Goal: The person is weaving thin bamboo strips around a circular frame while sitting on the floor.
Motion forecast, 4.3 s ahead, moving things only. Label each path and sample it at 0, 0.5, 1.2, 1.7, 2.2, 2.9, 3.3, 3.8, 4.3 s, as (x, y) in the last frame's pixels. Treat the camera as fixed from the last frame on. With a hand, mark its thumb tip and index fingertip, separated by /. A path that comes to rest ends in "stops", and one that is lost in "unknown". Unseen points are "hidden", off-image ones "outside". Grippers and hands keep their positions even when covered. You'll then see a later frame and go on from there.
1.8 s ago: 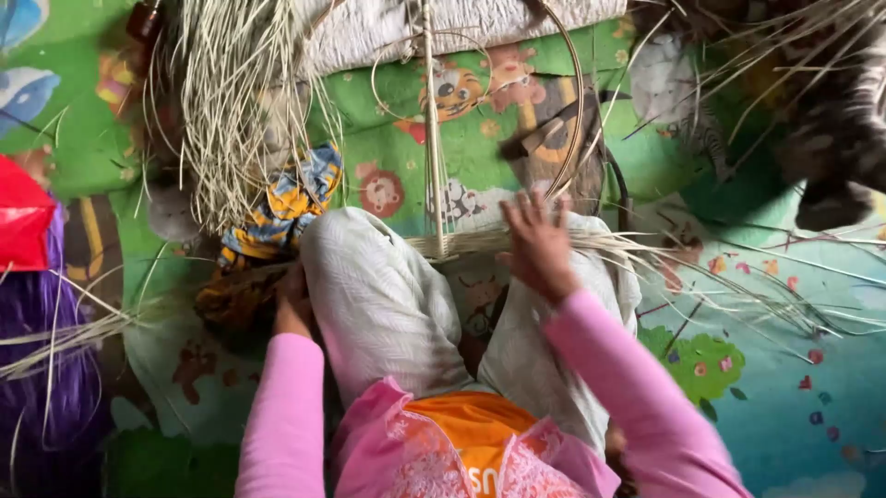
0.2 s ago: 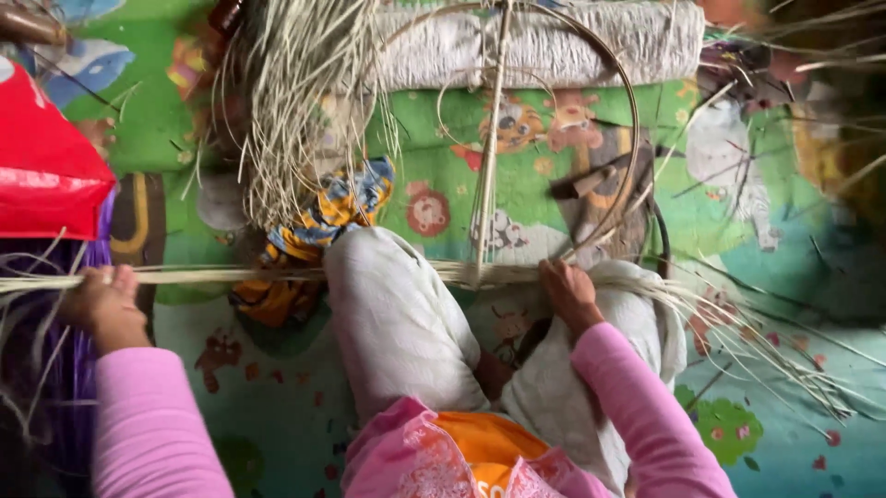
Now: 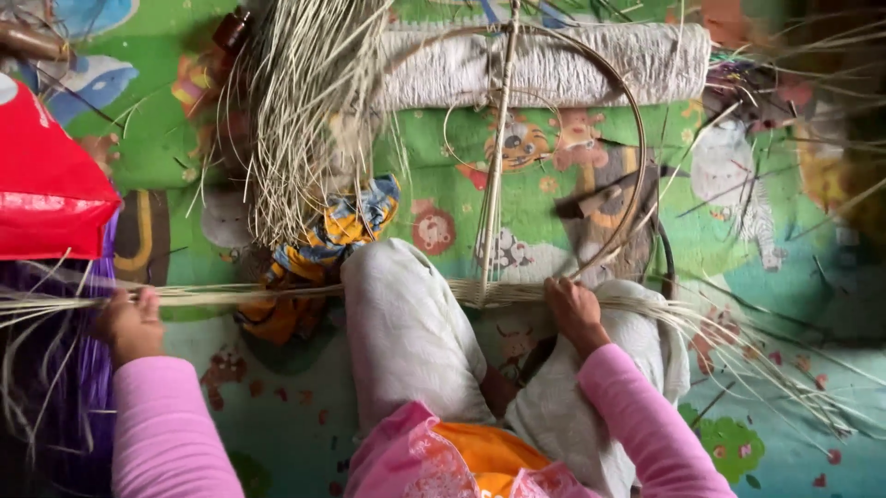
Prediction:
thin bamboo strip: hidden hidden hidden (355, 191) (434, 275) (458, 278) (466, 293) (456, 302) (492, 296)
left hand: (116, 285)/(120, 291) (320, 171)/(224, 150) (274, 184)/(254, 154) (353, 203)/(355, 202) (440, 313)/(443, 314) (448, 247)/(455, 241) (461, 279)/(464, 274) (408, 267)/(409, 266) (489, 305)/(483, 313)
right hand: (552, 291)/(555, 291) (646, 292)/(643, 270) (685, 329)/(718, 286) (566, 288)/(583, 267) (453, 280)/(457, 268) (483, 323)/(486, 323) (461, 339)/(460, 336) (774, 308)/(743, 291) (496, 306)/(495, 302)

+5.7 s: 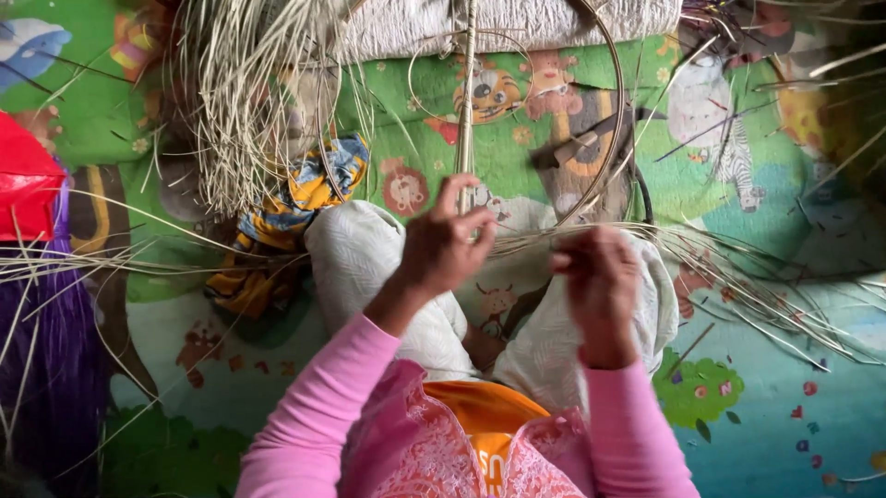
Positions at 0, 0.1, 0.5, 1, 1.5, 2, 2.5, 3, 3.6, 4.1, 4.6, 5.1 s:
circular hoop frame with woven bamboo strips: (465, 120) (465, 120) (465, 120) (465, 120) (465, 120) (468, 123) (482, 120) (503, 119) (489, 129) (492, 128) (483, 134) (493, 130)
thin bamboo strip: (526, 238) (533, 233) (522, 224) (528, 235) (534, 238) (550, 237) (623, 226) (640, 239) (594, 232) (629, 214) (561, 234) (563, 236)
left hand: (484, 223)/(483, 227) (447, 207)/(445, 212) (295, 182)/(294, 186) (456, 218)/(454, 223) (463, 221)/(465, 220) (470, 228)/(462, 229) (473, 219)/(466, 220) (493, 231)/(486, 228) (481, 240)/(473, 243) (487, 240)/(477, 243) (465, 216)/(466, 216) (487, 209)/(479, 223)
right hand: (607, 229)/(596, 242) (684, 238)/(673, 251) (854, 288)/(845, 289) (606, 237)/(602, 217) (489, 238)/(486, 252) (501, 233)/(497, 226) (633, 241)/(630, 228) (631, 248)/(625, 240) (550, 228)/(547, 222) (605, 217)/(599, 207) (508, 221)/(504, 224) (507, 221)/(501, 224)

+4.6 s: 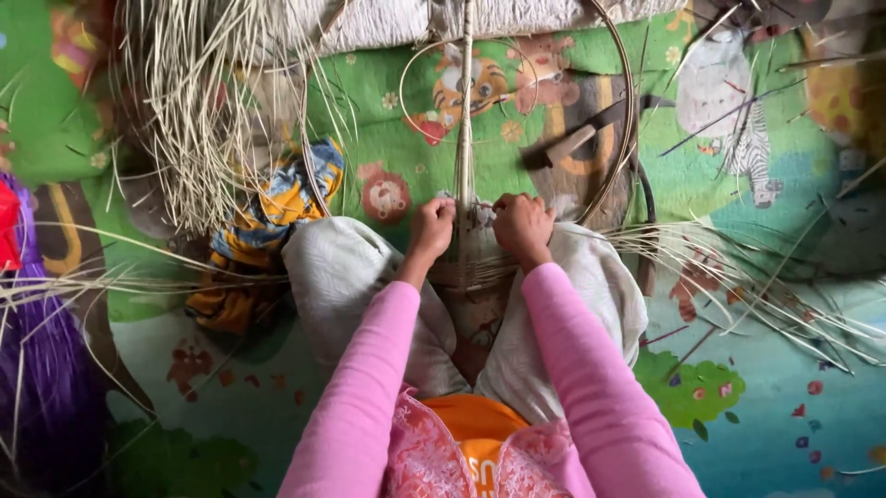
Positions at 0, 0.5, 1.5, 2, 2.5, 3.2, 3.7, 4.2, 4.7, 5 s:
circular hoop frame with woven bamboo strips: (465, 122) (476, 118) (483, 124) (483, 116) stops
thin bamboo strip: (554, 221) (555, 223) (549, 222) (495, 205) (472, 205) (459, 205) (455, 220) (474, 222) (462, 219) (460, 229)
left hand: (453, 206)/(456, 206) (475, 198)/(469, 213) (471, 201)/(470, 206) (393, 181)/(394, 185) (252, 161)/(262, 158) (317, 192)/(309, 200) (51, 213)/(74, 202) (447, 221)/(448, 219) (291, 207)/(293, 212) (267, 252)/(278, 247)
right hand: (499, 209)/(495, 212) (498, 209)/(492, 212) (501, 208)/(491, 216) (507, 209)/(506, 214) (508, 209)/(512, 216) (519, 211)/(518, 218) (513, 219)/(515, 229) stops

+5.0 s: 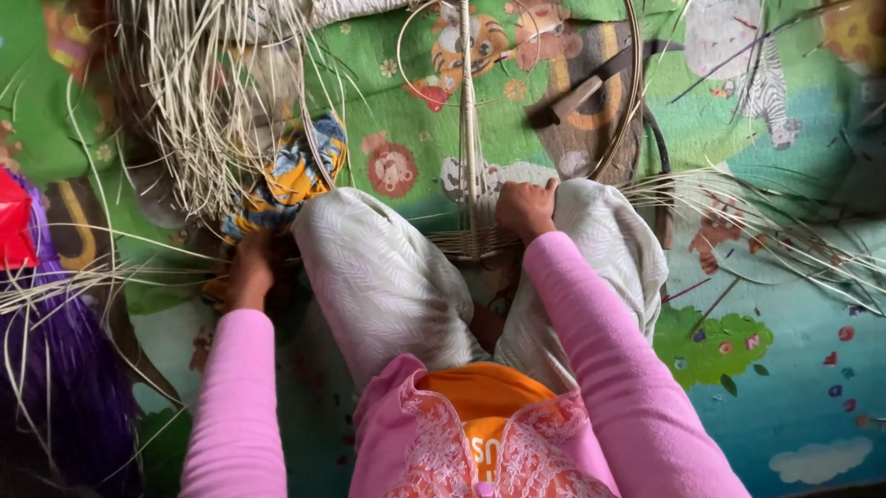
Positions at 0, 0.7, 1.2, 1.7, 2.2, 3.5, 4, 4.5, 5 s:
circular hoop frame with woven bamboo strips: (469, 93) (469, 93) (467, 90) (462, 84) (458, 84) (456, 86) (456, 84) (454, 83) (445, 90)
thin bamboo strip: (457, 212) (471, 212) (473, 215) (468, 217) (469, 216) (474, 222) stops
left hand: (267, 247)/(278, 241) (447, 177)/(428, 149) (469, 206)/(462, 193) (455, 220)/(455, 200) (453, 221)/(454, 208) (465, 228)/(462, 214) (466, 231)/(464, 224) (456, 218)/(454, 200) (432, 180)/(430, 177)
right hand: (510, 202)/(511, 208) (532, 198)/(534, 206) (501, 189)/(502, 165) (481, 212)/(478, 184) (512, 187)/(512, 178) (519, 203)/(521, 210) (567, 162)/(571, 158) (483, 212)/(485, 189) (488, 206)/(492, 185)

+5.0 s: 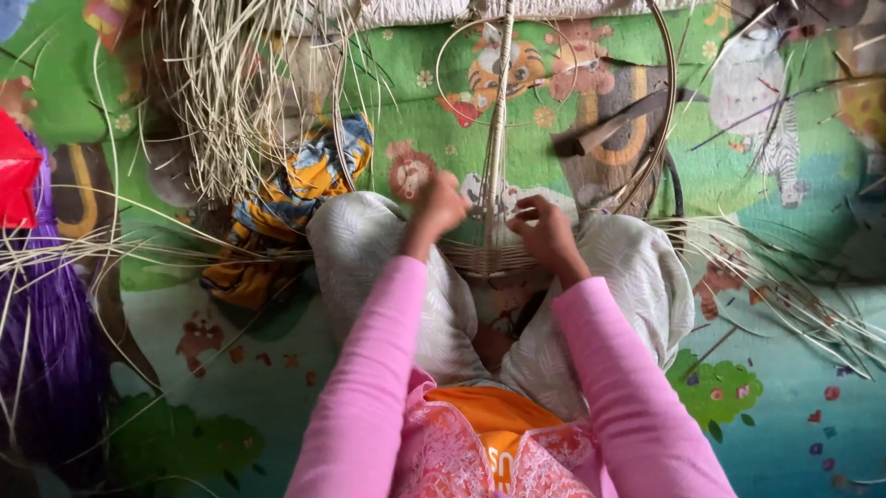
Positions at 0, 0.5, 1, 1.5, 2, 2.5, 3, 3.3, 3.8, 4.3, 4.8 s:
thin bamboo strip: hidden hidden (337, 104) (333, 107) (306, 191) (463, 198) (505, 225) (498, 211) (500, 224) (521, 223) (479, 186)
left hand: (456, 197)/(454, 193) (320, 162)/(320, 153) (353, 151)/(341, 148) (347, 150)/(346, 151) (288, 226)/(293, 219) (476, 223)/(494, 222) (468, 241)/(471, 244) (359, 208)/(352, 215) (479, 237)/(487, 241) (491, 243)/(490, 243) (145, 138)/(145, 117)
right hand: (510, 229)/(515, 209) (521, 231)/(528, 222) (523, 228)/(530, 222) (512, 228)/(516, 219) (567, 228)/(548, 218) (505, 233)/(505, 230) (576, 209)/(580, 208) (697, 215)/(706, 222) (512, 237)/(505, 219) (553, 211)/(549, 212) (679, 225)/(676, 237)

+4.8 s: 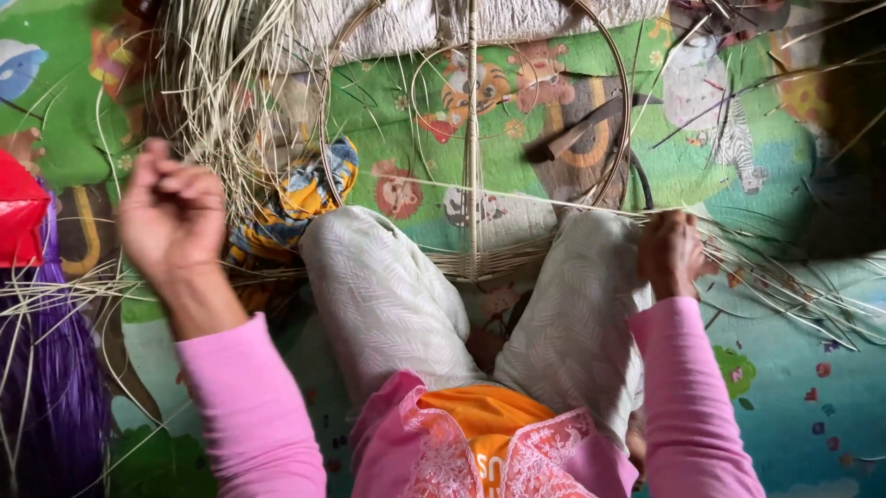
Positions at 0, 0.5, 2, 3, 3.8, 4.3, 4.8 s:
thin bamboo strip: (464, 188) (442, 230) (503, 207) (534, 226) (585, 213) (576, 209) (598, 215)
left hand: (145, 158)/(144, 139) (26, 216)/(49, 215) (276, 179)/(283, 182) (455, 230)/(451, 231) (328, 183)/(322, 179) (475, 220)/(471, 222) (464, 219)/(460, 215)
right hand: (662, 215)/(661, 228) (717, 239)/(715, 232) (799, 228)/(809, 208) (653, 211)/(665, 237) unknown

